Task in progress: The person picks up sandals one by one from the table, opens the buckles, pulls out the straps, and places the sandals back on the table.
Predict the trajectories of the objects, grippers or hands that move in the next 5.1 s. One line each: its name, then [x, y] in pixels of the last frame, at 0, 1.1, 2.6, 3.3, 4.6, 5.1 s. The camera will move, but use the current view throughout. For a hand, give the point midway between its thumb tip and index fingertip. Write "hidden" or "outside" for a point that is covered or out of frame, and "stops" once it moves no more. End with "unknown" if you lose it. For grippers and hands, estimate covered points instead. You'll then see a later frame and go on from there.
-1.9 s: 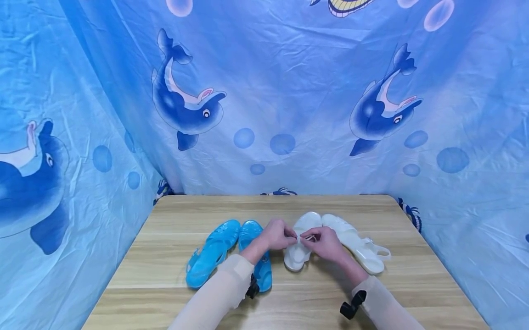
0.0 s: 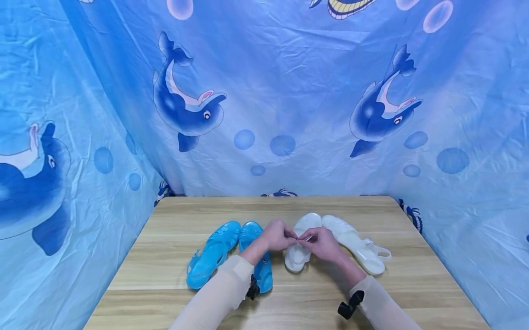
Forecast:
white sandal: [303, 241] [302, 243] [301, 243] [302, 243] [292, 248] [290, 242]
left hand: [295, 243] [293, 243] [292, 244] [289, 242] [305, 237] [313, 241]
right hand: [295, 243] [296, 247] [296, 247] [301, 245] [363, 241] [360, 240]

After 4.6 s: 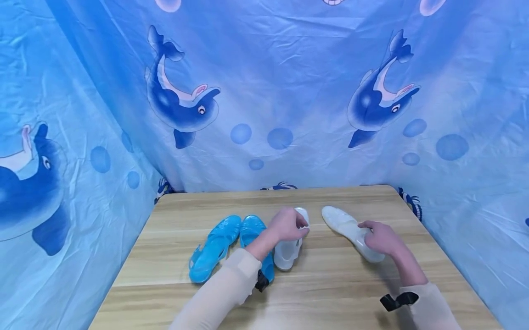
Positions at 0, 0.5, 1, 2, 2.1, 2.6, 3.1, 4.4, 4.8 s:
white sandal: [353, 232] [349, 232] [335, 236] [331, 238] stops
left hand: [305, 230] [313, 234] [324, 237] [332, 237] [335, 235] [341, 243] stops
right hand: [362, 232] [360, 231] [343, 237] [340, 241] [340, 240] [342, 246] stops

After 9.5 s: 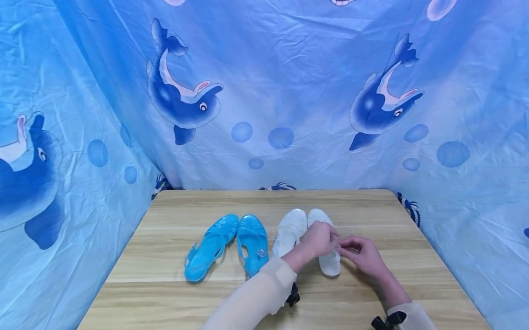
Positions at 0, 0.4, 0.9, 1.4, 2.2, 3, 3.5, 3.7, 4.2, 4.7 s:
left hand: [335, 242] [337, 245] [336, 243] [337, 244] [338, 242] [357, 249] [334, 243] [332, 244] stops
right hand: [335, 249] [334, 249] [335, 249] [334, 250] [335, 251] [375, 240] [352, 241] [342, 244] [332, 246] [334, 247]

